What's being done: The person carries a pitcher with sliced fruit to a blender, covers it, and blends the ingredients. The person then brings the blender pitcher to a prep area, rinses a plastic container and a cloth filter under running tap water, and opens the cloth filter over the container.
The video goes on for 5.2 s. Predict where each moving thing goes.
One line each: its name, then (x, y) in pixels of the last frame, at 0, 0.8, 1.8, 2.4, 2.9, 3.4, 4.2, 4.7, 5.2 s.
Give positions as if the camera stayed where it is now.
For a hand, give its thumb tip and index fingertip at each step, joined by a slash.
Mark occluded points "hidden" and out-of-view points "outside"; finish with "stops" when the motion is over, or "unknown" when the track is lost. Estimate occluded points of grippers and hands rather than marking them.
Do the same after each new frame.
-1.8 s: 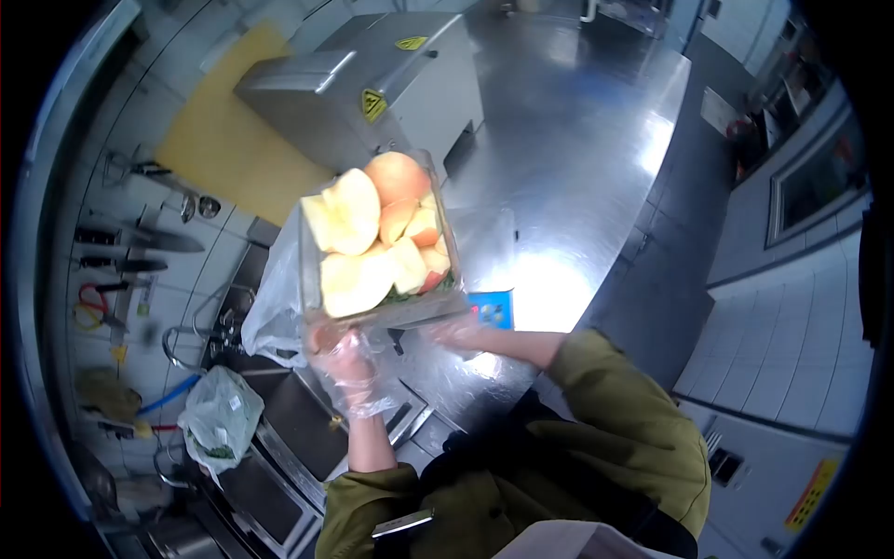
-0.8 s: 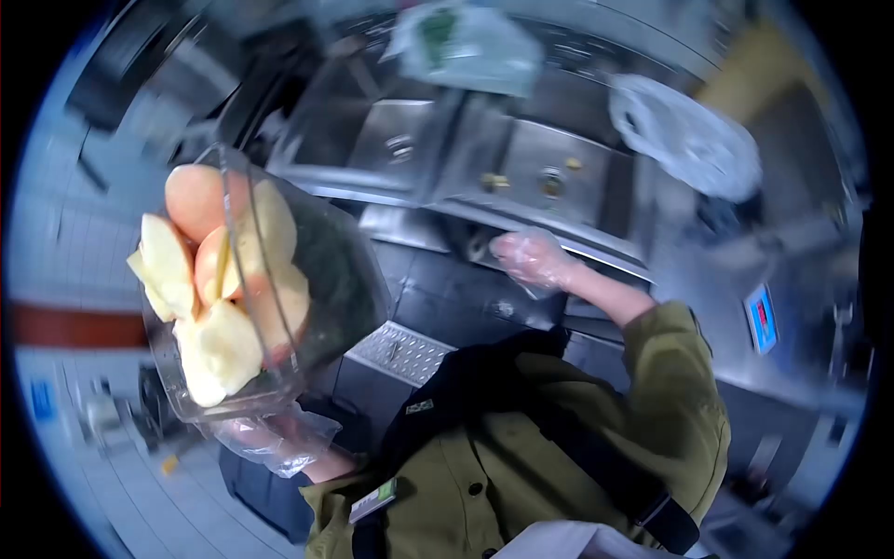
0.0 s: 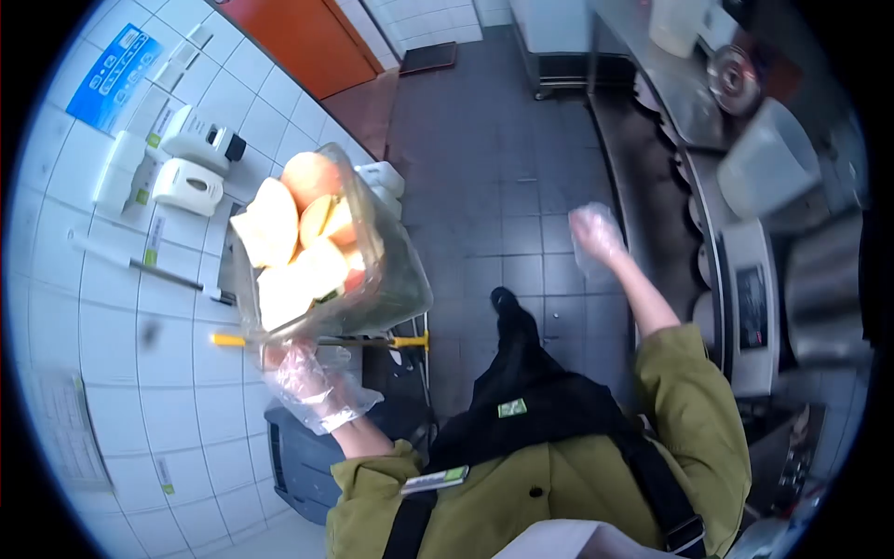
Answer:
clear blender pitcher with fruit and greens: (332, 254) outside (241, 37) (173, 109) (134, 186) (103, 268) (118, 364) (108, 370) (92, 375)
black square pitcher lid: hidden hidden hidden hidden hidden hidden (140, 499) (127, 481) (113, 460)
left hand: (296, 348)/(270, 337) outside (239, 39)/(234, 44) (175, 104)/(171, 107) (135, 172)/(135, 176) (103, 251)/(103, 250) (112, 353)/(114, 346) (106, 367)/(106, 364) (90, 373)/(87, 374)
right hand: (581, 234)/(581, 234) (459, 13)/(461, 17) (246, 28)/(246, 30) (174, 105)/(171, 107) (132, 185)/(130, 191) (97, 270)/(97, 276) (141, 478)/(143, 480) (148, 504)/(149, 507) (110, 461)/(112, 464)

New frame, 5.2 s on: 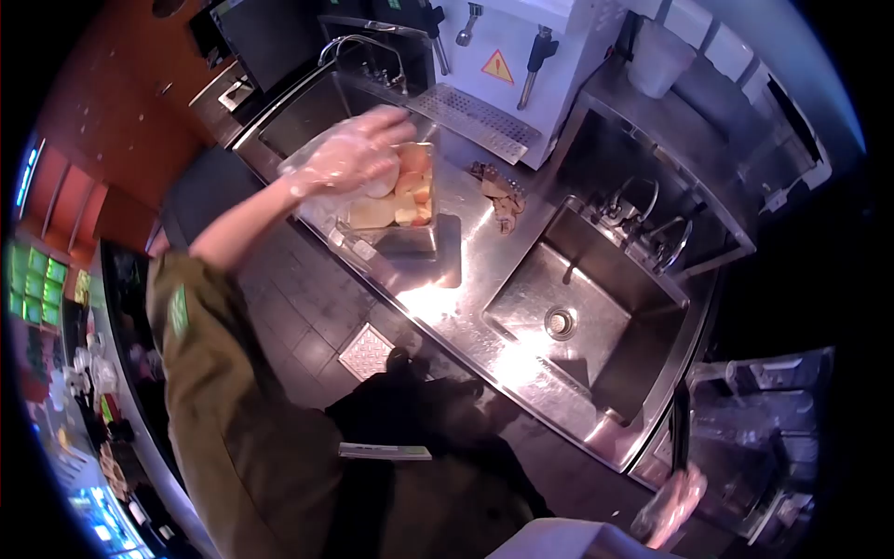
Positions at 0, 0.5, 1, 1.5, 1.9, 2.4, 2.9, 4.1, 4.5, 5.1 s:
clear blender pitcher with fruit and greens: (388, 198) (394, 186) (389, 196) (334, 166) (334, 166) (334, 166) (355, 203) (276, 13) outside outside
black square pitcher lid: (680, 426) (588, 343) (566, 277) (395, 158) (358, 171) (377, 145) (380, 197) outside outside outside
left hand: (389, 167)/(406, 131) (397, 198)/(425, 169) (400, 229)/(424, 203) (315, 147)/(327, 141) (352, 145)/(361, 131) (375, 155)/(386, 128) (333, 210)/(347, 168) outside unknown
right hand: (682, 474)/(686, 467) (592, 412)/(603, 398) (581, 358)/(594, 335) (459, 217)/(441, 196) (413, 228)/(404, 188) (380, 160)/(404, 127) (382, 274)/(405, 268) (296, 23)/(302, 19) outside outside

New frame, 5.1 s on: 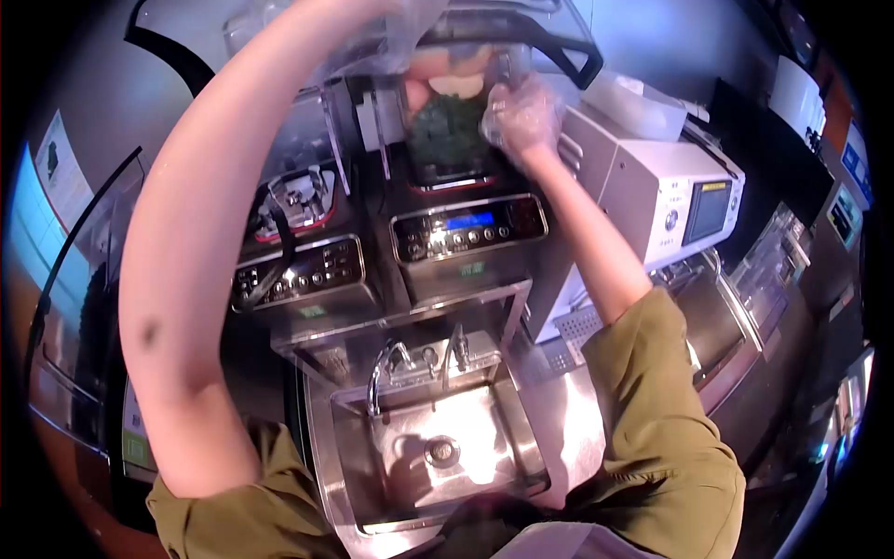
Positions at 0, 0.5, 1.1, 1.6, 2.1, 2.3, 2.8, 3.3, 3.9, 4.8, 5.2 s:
black square pitcher lid: (461, 28) (465, 38) (469, 50) stops
clear hinged blender sound cover: (482, 25) (453, 115) (455, 108) (454, 95) stops
left hand: outside/(465, 4) (468, 185)/(467, 171) (478, 182)/(467, 180) (488, 246)/(489, 169) (488, 246)/(496, 171) (490, 247)/(496, 171) (493, 247)/(495, 170) stops
right hand: (505, 108)/(525, 88) (435, 295)/(434, 275) (435, 298)/(427, 265) (424, 292)/(421, 284) (426, 288)/(419, 277) (424, 291)/(415, 277) (420, 304)/(417, 288) (425, 310)/(420, 293) (425, 303)/(420, 285) (421, 304)/(414, 287) (425, 290)/(418, 272)

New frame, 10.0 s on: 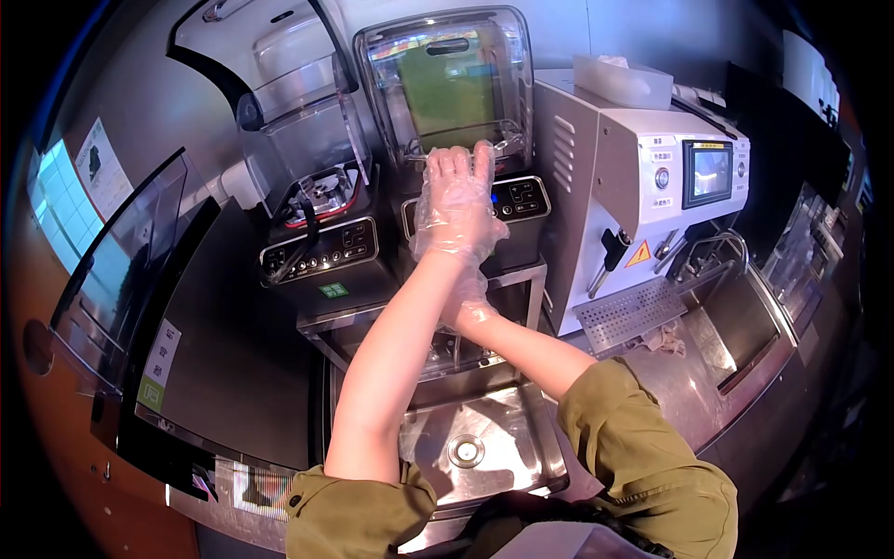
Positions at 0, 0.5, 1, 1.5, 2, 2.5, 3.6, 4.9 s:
right hand: (421, 275)/(425, 254) (424, 280)/(422, 261) (441, 271)/(423, 255) (433, 287)/(422, 264) (433, 286)/(428, 266) unknown

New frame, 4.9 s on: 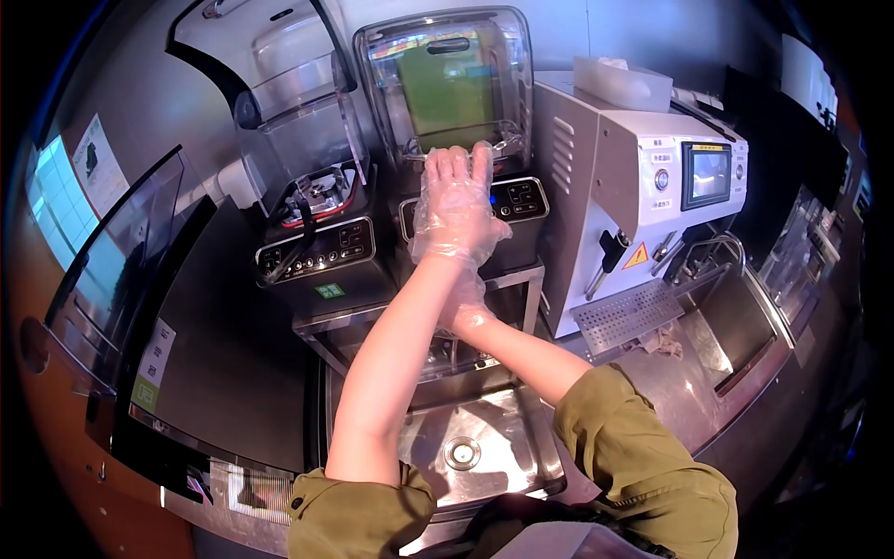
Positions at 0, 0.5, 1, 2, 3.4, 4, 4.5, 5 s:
black square pitcher lid: (447, 42) (447, 42) (447, 42) (447, 42) (447, 42) (447, 42) (447, 42) (441, 25)
clear hinged blender sound cover: (446, 87) (446, 87) (446, 87) (446, 87) (446, 87) (446, 87) (449, 86) outside
left hand: (506, 225)/(482, 145) (509, 225)/(484, 143) (509, 226)/(486, 145) (505, 224)/(483, 146) (507, 225)/(483, 144) (509, 226)/(482, 144) (453, 142)/(469, 111) outside
right hand: (427, 290)/(422, 268) (438, 266)/(429, 250) (431, 287)/(429, 269) (433, 282)/(424, 262) (434, 292)/(424, 270) (433, 295)/(426, 274) (450, 302)/(442, 277) (491, 74)/(504, 63)

